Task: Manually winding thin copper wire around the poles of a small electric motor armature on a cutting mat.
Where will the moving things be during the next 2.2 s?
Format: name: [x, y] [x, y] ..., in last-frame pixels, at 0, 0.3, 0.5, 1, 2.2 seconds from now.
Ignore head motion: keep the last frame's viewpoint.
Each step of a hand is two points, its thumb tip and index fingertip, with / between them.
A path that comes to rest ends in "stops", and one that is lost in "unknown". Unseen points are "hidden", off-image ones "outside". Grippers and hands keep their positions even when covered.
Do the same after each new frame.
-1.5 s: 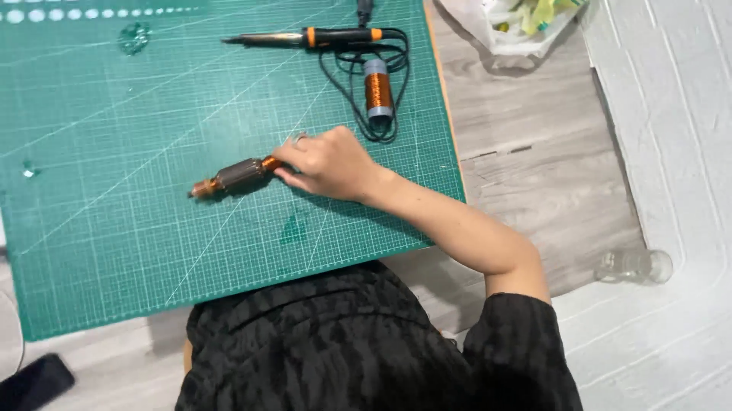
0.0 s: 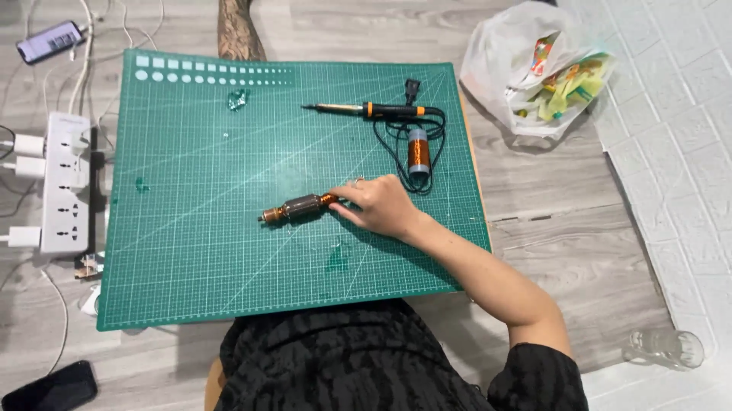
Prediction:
small motor armature with copper windings: [301, 208] [314, 199] [322, 196] [320, 200] [327, 206]
left hand: [261, 206]/[260, 195] [289, 181]/[291, 158] [278, 181]/[278, 161] [335, 209]/[340, 174] [354, 207]/[359, 193]
right hand: [332, 204]/[335, 194] [345, 196]/[346, 187] [354, 198]/[357, 190] [349, 198]/[348, 190] [362, 182]/[360, 181]

